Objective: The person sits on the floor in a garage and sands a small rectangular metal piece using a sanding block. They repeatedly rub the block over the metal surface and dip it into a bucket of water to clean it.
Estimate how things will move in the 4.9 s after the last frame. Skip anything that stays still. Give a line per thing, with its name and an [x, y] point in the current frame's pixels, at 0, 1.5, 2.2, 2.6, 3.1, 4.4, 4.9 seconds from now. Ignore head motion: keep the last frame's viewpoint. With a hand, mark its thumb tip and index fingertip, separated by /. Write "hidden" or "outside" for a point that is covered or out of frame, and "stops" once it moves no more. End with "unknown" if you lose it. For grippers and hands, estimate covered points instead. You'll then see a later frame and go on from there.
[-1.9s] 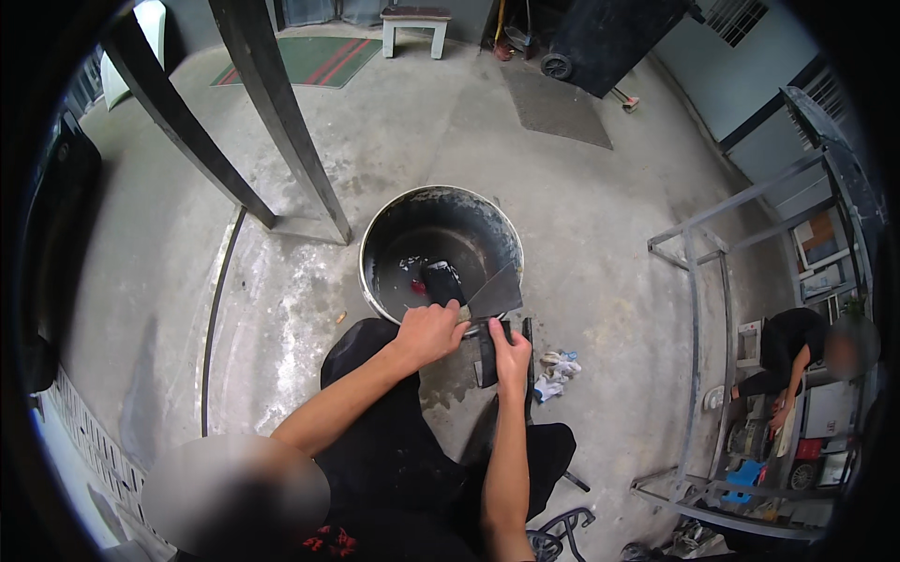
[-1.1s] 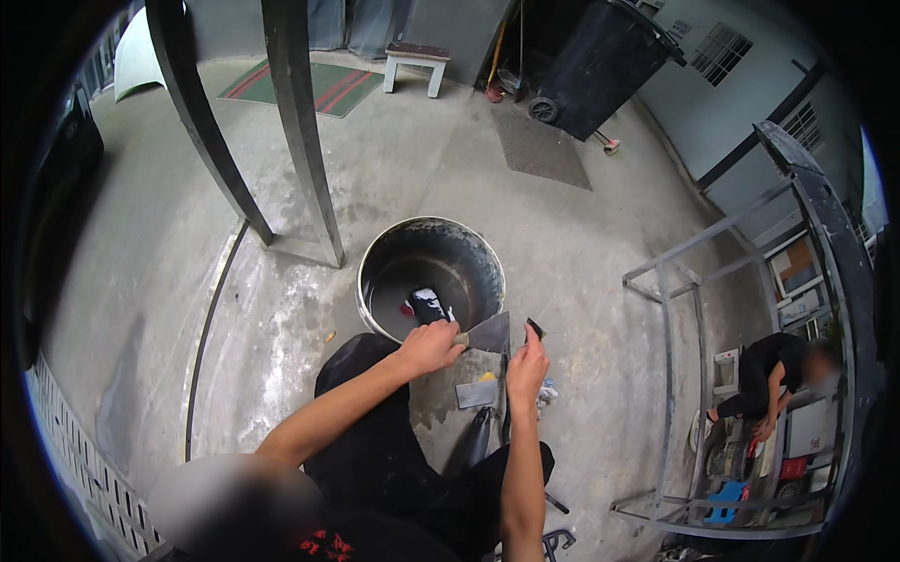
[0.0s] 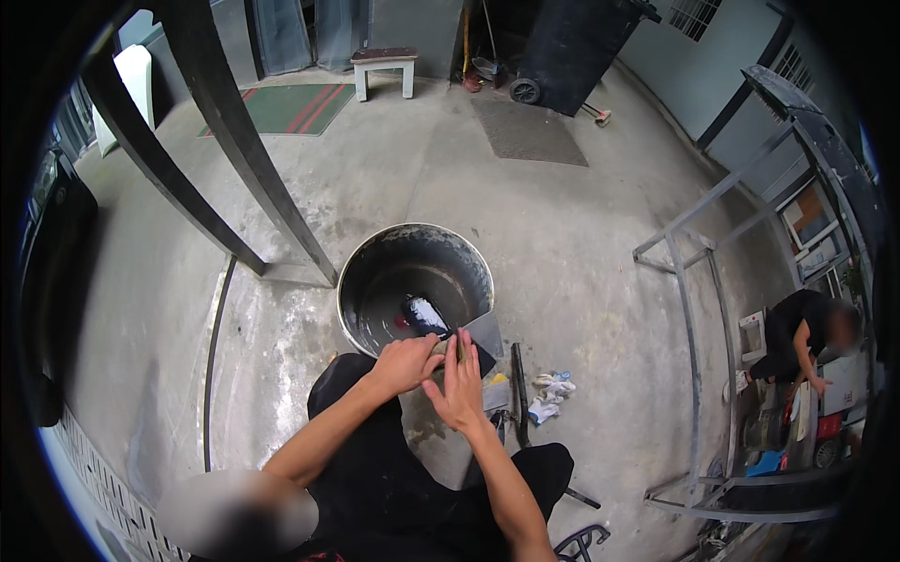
putty knife with wooden handle: [475, 336] [469, 321] [465, 322] [460, 319] [460, 323] [517, 343] [519, 344]
black sandpaper block: [482, 360] [479, 352] [502, 319] [489, 339] [505, 315] [501, 366] [535, 350]
left hand: [442, 355]/[431, 346] [437, 352]/[424, 342] [439, 349]/[425, 341] [437, 353]/[423, 343] [439, 352]/[424, 344] [485, 367]/[467, 362] [483, 371]/[467, 365]
right hand: [433, 367]/[467, 326] [431, 351]/[473, 318] [454, 323]/[494, 303] [443, 327]/[490, 306] [462, 310]/[500, 300] [561, 377]/[516, 343] [588, 372]/[548, 332]

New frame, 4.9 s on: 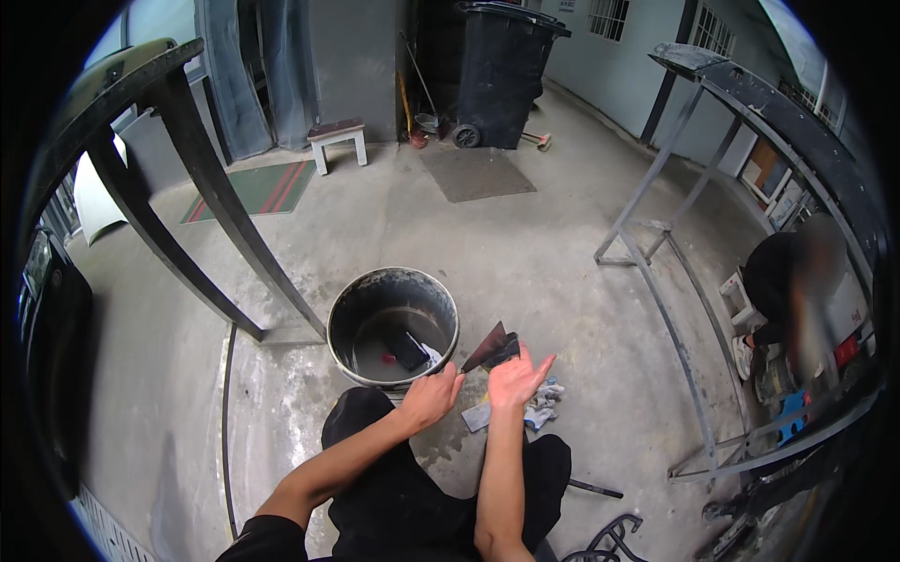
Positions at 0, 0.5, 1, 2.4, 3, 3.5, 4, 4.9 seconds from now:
putty knife with wooden handle: [484, 350] [473, 339] [482, 347] [491, 360] [491, 388] [484, 380] [473, 379] [428, 424]
black sandpaper block: [501, 353] [537, 355] [479, 375] [514, 360] [511, 360] [497, 385] [491, 395] [525, 423]
left hand: [458, 378]/[445, 377] [453, 371]/[439, 364] [459, 373]/[446, 370] [457, 387]/[451, 369] [455, 400]/[453, 385] [450, 390]/[449, 378] [443, 390]/[440, 381] [423, 430]/[417, 418]
right hand: [550, 358]/[510, 337] [563, 351]/[551, 339] [516, 366]/[490, 354] [544, 361]/[532, 343] [532, 381]/[516, 353] [521, 402]/[511, 368] [515, 386]/[503, 369] [526, 421]/[540, 410]

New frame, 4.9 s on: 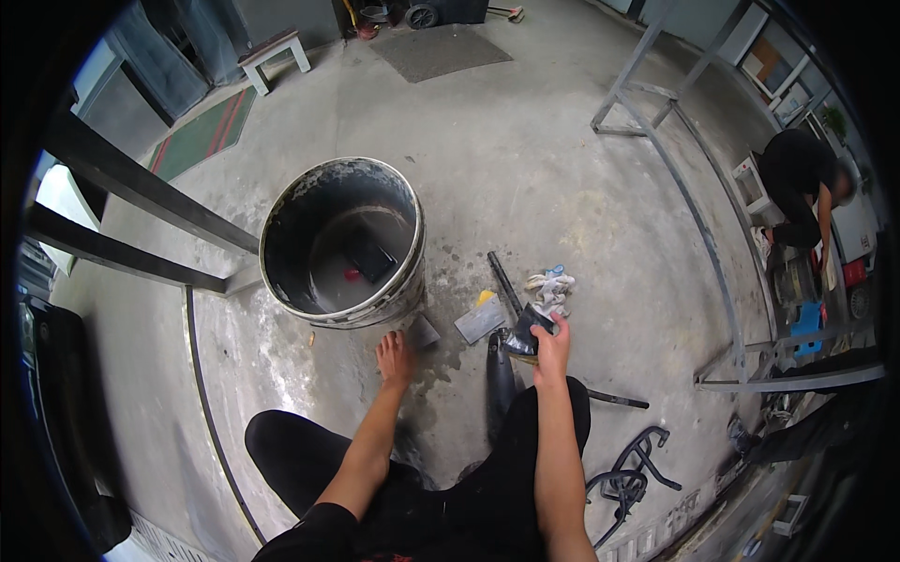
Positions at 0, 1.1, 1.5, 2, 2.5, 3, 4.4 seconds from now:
black sandpaper block: [530, 329] [475, 321] [421, 278] [373, 262] [338, 250] [320, 245] hidden
rectangular metal plate: [481, 322] [436, 306] [355, 266] [287, 303] [287, 288] [336, 218] [336, 211]
left hand: [414, 348]/[404, 335] [422, 329]/[427, 332] [334, 274]/[329, 262] [265, 311]/[274, 305] [258, 272]/[285, 265] [299, 208]/[330, 197] [312, 206]/[336, 188]
right hand: [531, 327]/[547, 311] [480, 321]/[478, 303] [420, 270]/[421, 244] [362, 282]/[357, 278] [346, 243]/[333, 231] [301, 263]/[321, 225] unknown

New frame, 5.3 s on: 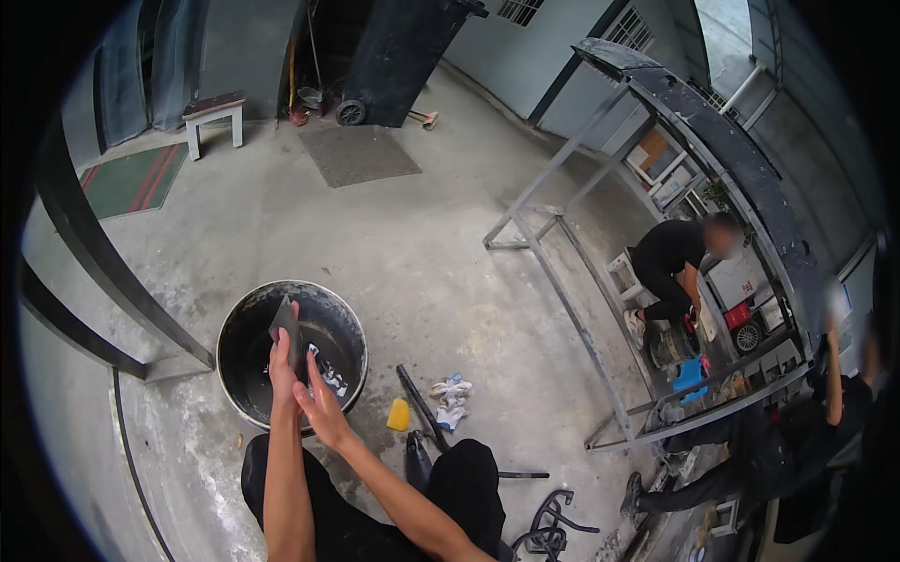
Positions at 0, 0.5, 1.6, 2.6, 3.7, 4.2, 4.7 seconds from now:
black sandpaper block: [309, 365] [303, 346] [314, 356] [308, 371] [294, 383] [285, 333] [284, 343]
rectangular metal plate: [285, 329] [283, 327] [277, 332] [281, 339] [271, 327] [263, 320] [260, 322]
left hand: [276, 330]/[288, 311] [275, 330]/[289, 313] [262, 327]/[279, 300] [264, 324]/[280, 310] [265, 312]/[277, 316] [253, 313]/[261, 314] [257, 315]/[261, 301]
right hand: [291, 378]/[307, 342] [284, 368]/[303, 331] [297, 381]/[315, 342] [295, 412]/[303, 364] [312, 373]/[293, 344] [296, 346]/[277, 322] [284, 373]/[283, 331]

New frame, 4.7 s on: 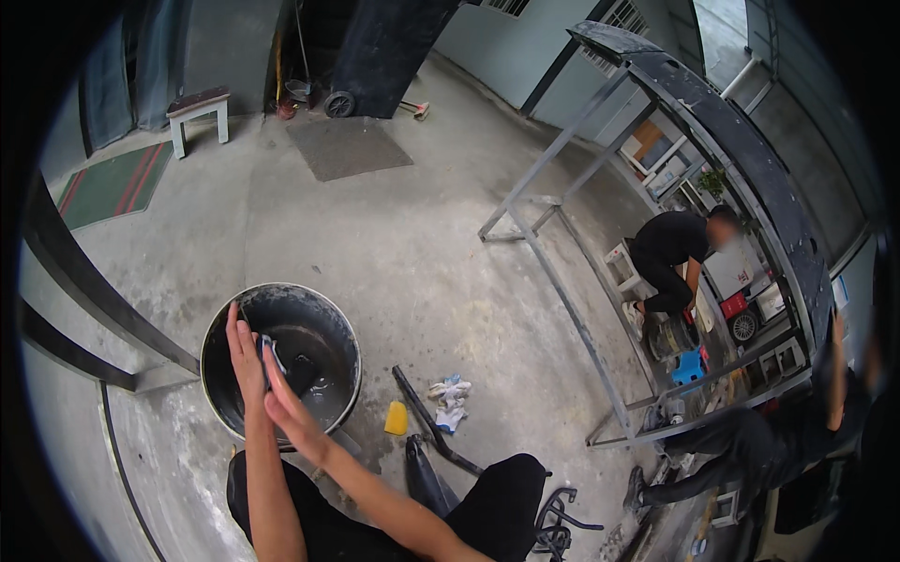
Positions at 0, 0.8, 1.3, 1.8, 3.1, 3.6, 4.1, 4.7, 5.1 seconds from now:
black sandpaper block: [269, 357] [269, 349] [280, 328] [270, 377] [291, 335] [275, 366] [293, 321] [302, 316] [311, 339]
rectangular metal plate: [245, 330] [266, 334] [264, 342] [269, 348] [278, 351] [278, 351] [282, 353] [286, 353] [300, 375]
left hand: [241, 323]/[246, 307] [254, 330]/[271, 318] [244, 326]/[270, 311] [246, 325]/[276, 313] [254, 328]/[292, 324] [259, 334]/[286, 324] [272, 343]/[291, 343] [278, 345]/[298, 350] [281, 346]/[299, 355]
right hand: [269, 392]/[268, 342] [242, 400]/[263, 336] [246, 386]/[271, 327] [247, 426]/[268, 353] [257, 393]/[278, 331] [251, 416]/[272, 338] [259, 369]/[289, 313] [269, 354]/[300, 312] [266, 372]/[300, 321]

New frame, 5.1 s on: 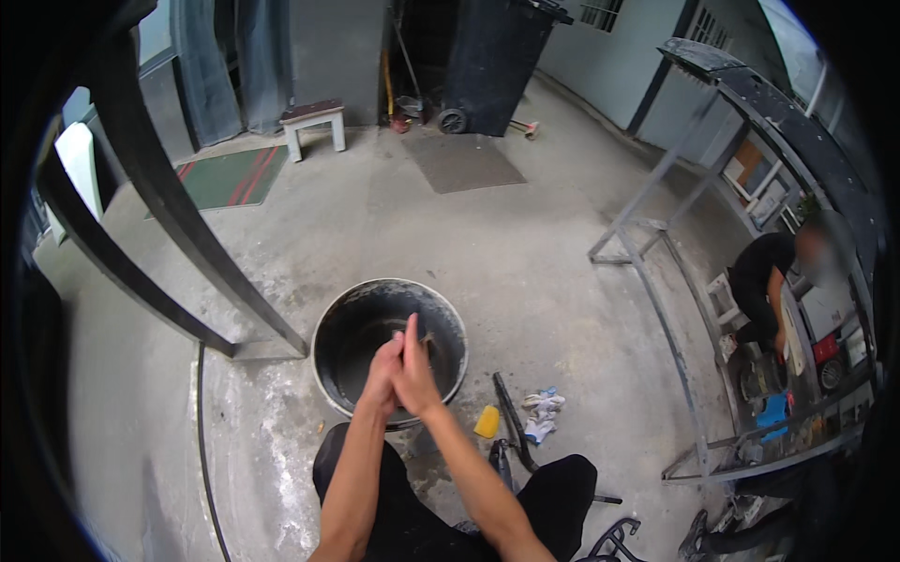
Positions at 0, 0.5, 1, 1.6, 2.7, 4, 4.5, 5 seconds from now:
black sandpaper block: [420, 329] [461, 318] [469, 396] [464, 383] [464, 381] [465, 376] [466, 388] [459, 398]
rectangular metal plate: [405, 360] [419, 387] [435, 394] [435, 402] [441, 397] [440, 405] [441, 401] [439, 412]
left hand: [391, 333]/[406, 342] [417, 348]/[434, 358] [437, 367]/[427, 369] [442, 371]/[435, 361] [437, 380]/[433, 380] stops
right hand: [374, 353]/[412, 313] [430, 334]/[456, 311] [469, 378]/[480, 364] [463, 366]/[459, 374] [464, 365]/[461, 374] [465, 361]/[465, 370] [462, 369]/[463, 380] [458, 371]/[462, 382]

